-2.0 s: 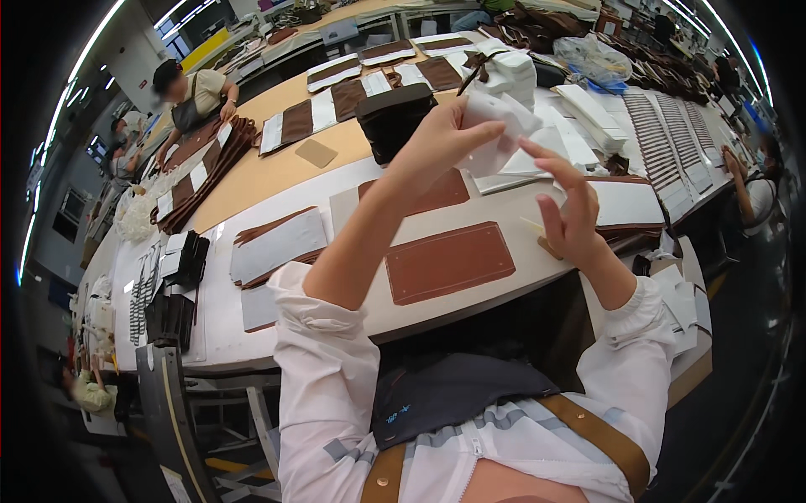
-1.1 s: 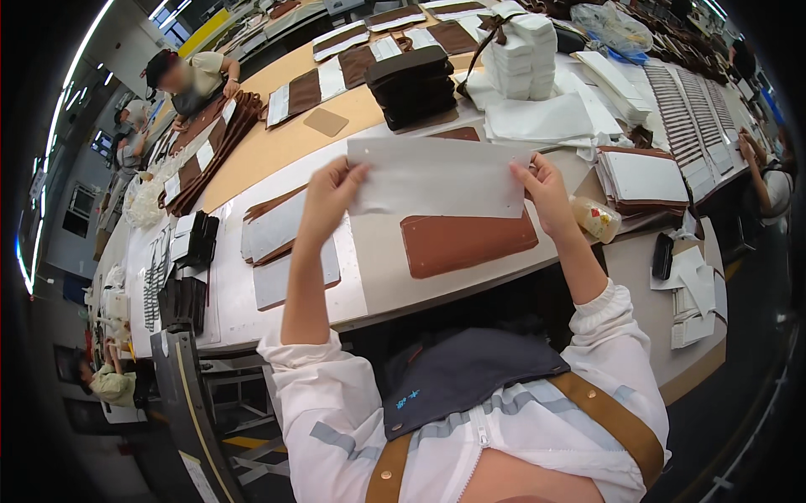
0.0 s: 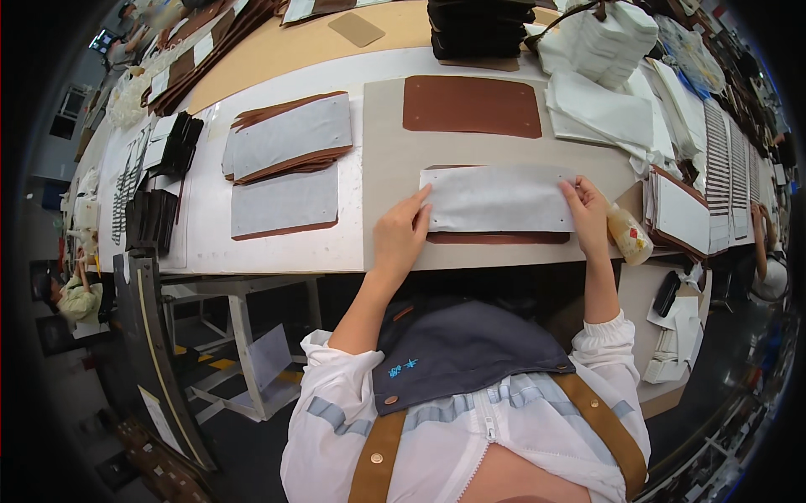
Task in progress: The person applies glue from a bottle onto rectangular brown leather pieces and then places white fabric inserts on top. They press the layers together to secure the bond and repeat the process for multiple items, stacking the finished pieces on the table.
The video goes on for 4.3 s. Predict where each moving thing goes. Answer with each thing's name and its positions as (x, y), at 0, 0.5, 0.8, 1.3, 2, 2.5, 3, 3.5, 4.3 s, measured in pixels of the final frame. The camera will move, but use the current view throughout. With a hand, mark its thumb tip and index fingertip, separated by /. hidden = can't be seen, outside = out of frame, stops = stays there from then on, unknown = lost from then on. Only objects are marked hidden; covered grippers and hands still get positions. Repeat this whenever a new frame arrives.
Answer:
left hand: (428, 209)/(429, 187) (435, 211)/(432, 190) (435, 212)/(433, 190) (435, 214)/(432, 196) (430, 214)/(427, 194) (428, 215)/(425, 194) (420, 211)/(420, 189) (543, 220)/(550, 202) (541, 220)/(550, 200)
right hand: (564, 184)/(558, 182) (567, 186)/(561, 186) (566, 187)/(561, 187) (569, 187)/(565, 185) (559, 208)/(562, 198) (556, 210)/(560, 197) (558, 209)/(563, 199) (559, 209)/(564, 199) (568, 238)/(569, 222)

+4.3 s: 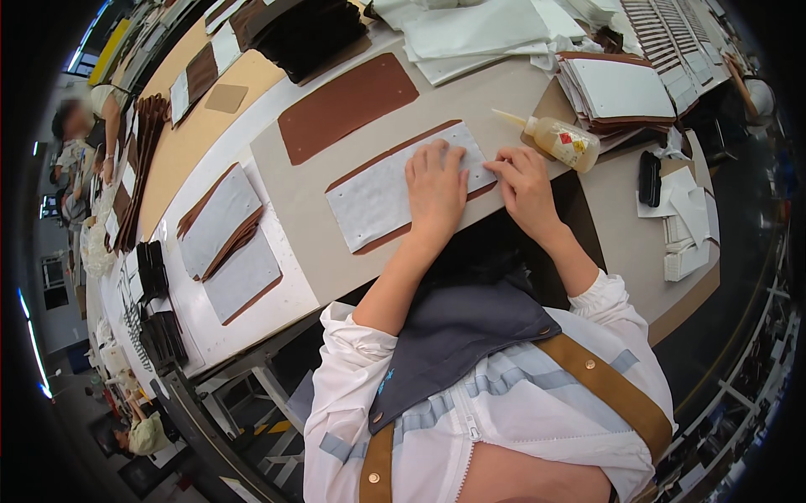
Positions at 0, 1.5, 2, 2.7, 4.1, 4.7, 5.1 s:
white fabric insert: (401, 189) (403, 186) (402, 187) (404, 189) (242, 201) (222, 220) (222, 220)
brown leather piece: (403, 190) (403, 190) (403, 190) (403, 190) (242, 203) (222, 221) (222, 221)
left hand: (464, 174)/(460, 151) (377, 269)/(365, 243) (360, 245)/(347, 222) (364, 230)/(318, 204) (183, 232)/(186, 229) (288, 145)/(275, 136) (305, 124)/(305, 132)
right hand: (501, 177)/(491, 162) (409, 234)/(388, 228) (423, 206)/(397, 196) (450, 184)/(463, 123) (501, 168)/(489, 143) (555, 141)/(561, 118) (570, 151)/(591, 127)

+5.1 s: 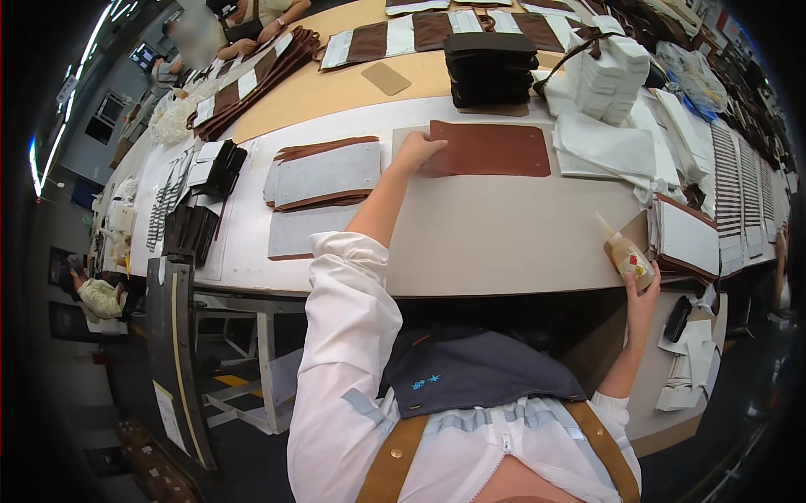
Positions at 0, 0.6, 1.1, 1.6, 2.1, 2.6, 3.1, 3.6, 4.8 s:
brown leather piece: (486, 150) (563, 142) (511, 239) stops
plastic glue bottle: (630, 259) (685, 266) (631, 252) (620, 249) (619, 251) (618, 251) (600, 248) (552, 241) (505, 190)
left hand: (443, 144)/(436, 150) (501, 108)/(498, 103) (458, 242)/(449, 210) (450, 257)/(448, 249) (407, 243)/(415, 256) (403, 240)/(414, 251) (402, 240)/(410, 258) (403, 240)/(411, 259) (407, 241)/(416, 255)
right hand: (630, 273)/(653, 261) (698, 294)/(696, 274) (639, 257)/(651, 250) (623, 248)/(639, 247) (622, 248)/(636, 248) (619, 248)/(638, 250) (593, 246)/(621, 243) (546, 242)/(578, 230) (505, 194)/(518, 167)

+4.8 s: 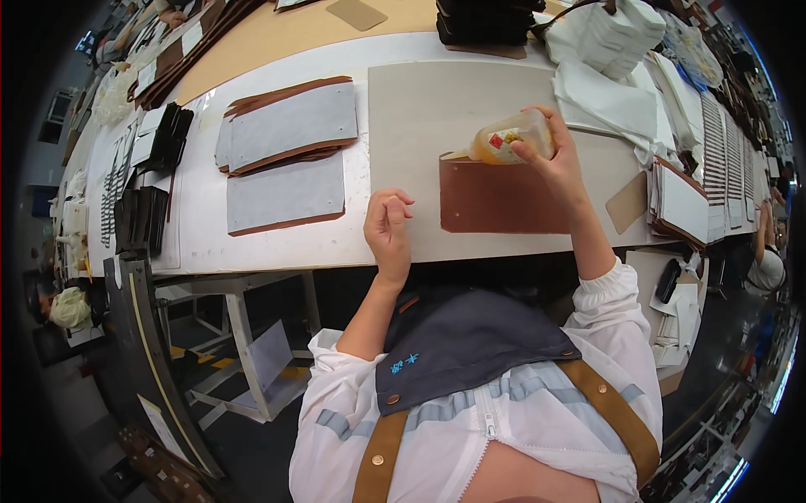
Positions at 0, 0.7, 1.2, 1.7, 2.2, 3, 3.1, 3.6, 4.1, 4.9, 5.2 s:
plastic glue bottle: (511, 140) (527, 197) (669, 176) (674, 180) (681, 206) (661, 276) (652, 283) (644, 285) (604, 279) (529, 263) (647, 222)
left hand: (394, 199)/(405, 215) (392, 198)/(403, 216) (387, 199)/(396, 217) (381, 198)/(391, 218) (379, 197)/(391, 217) (377, 195)/(386, 216) (377, 195)/(387, 215) stops
right hand: (513, 145)/(525, 114) (524, 195)/(523, 159) (669, 170)/(655, 151) (644, 164)/(646, 149) (644, 183)/(647, 165) (635, 275)/(644, 266) (622, 281)/(639, 278) (601, 281)/(630, 281) (555, 285)/(597, 274) (500, 279)/(542, 248) (641, 241)/(637, 228)

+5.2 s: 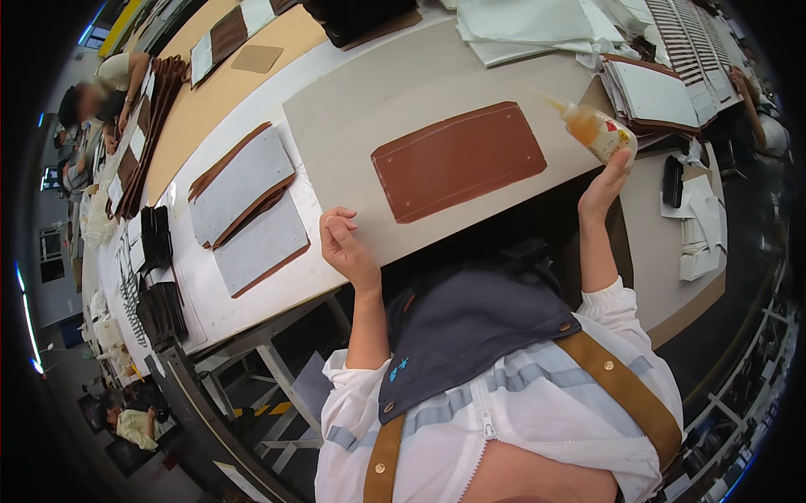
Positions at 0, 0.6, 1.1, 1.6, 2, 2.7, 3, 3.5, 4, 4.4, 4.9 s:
white fabric insert: (524, 21) (526, 19) (517, 5) (441, 31) (455, 22) (409, 119) (409, 113) (453, 151) (466, 165) (465, 154) (467, 155)
left hand: (331, 218)/(352, 231) (332, 213)/(351, 227) (368, 113)/(394, 88) (392, 6)/(409, 7) outside/(424, 5) (288, 81)/(305, 108) (278, 103)/(322, 129) (355, 155)/(372, 158) (394, 195)/(370, 167) (393, 187)/(383, 167) (397, 186)/(388, 171)
right hand: (623, 153)/(616, 141) (505, 44)/(506, 30) (505, 3)/outside (452, 113)/(447, 86) (526, 5)/outside (495, 157)/(476, 135) (523, 110)/(505, 106) (534, 124)/(522, 126) (532, 132)/(522, 132) (525, 120)/(517, 121) (526, 120)/(520, 124)

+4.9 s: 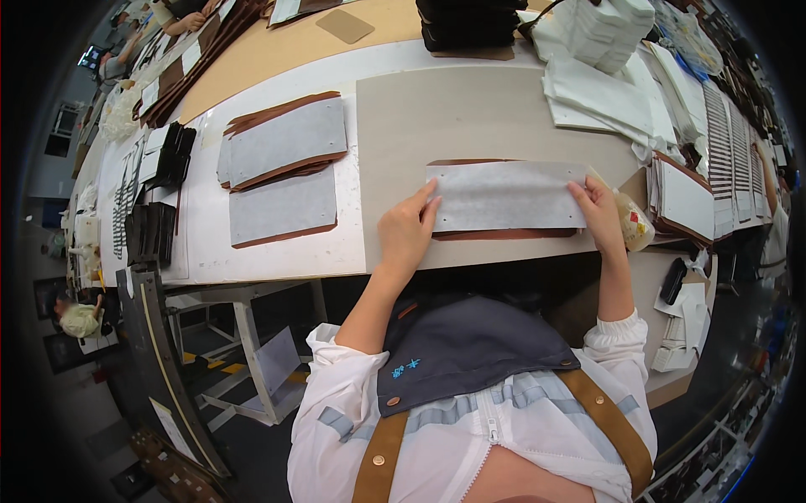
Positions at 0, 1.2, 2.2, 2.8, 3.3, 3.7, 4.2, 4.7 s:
left hand: (437, 202)/(433, 185) (432, 205)/(427, 185) (431, 210)/(428, 183) (427, 212)/(421, 182) (415, 208)/(426, 186) (402, 238)/(425, 213) (410, 231)/(424, 201) (470, 213)/(457, 167)
right hand: (571, 185)/(564, 186) (565, 194)/(568, 186) (567, 195)/(570, 189) (567, 223)/(571, 212) (517, 213)/(531, 174) (440, 263)/(444, 199) (450, 243)/(458, 187) (500, 215)/(526, 164)

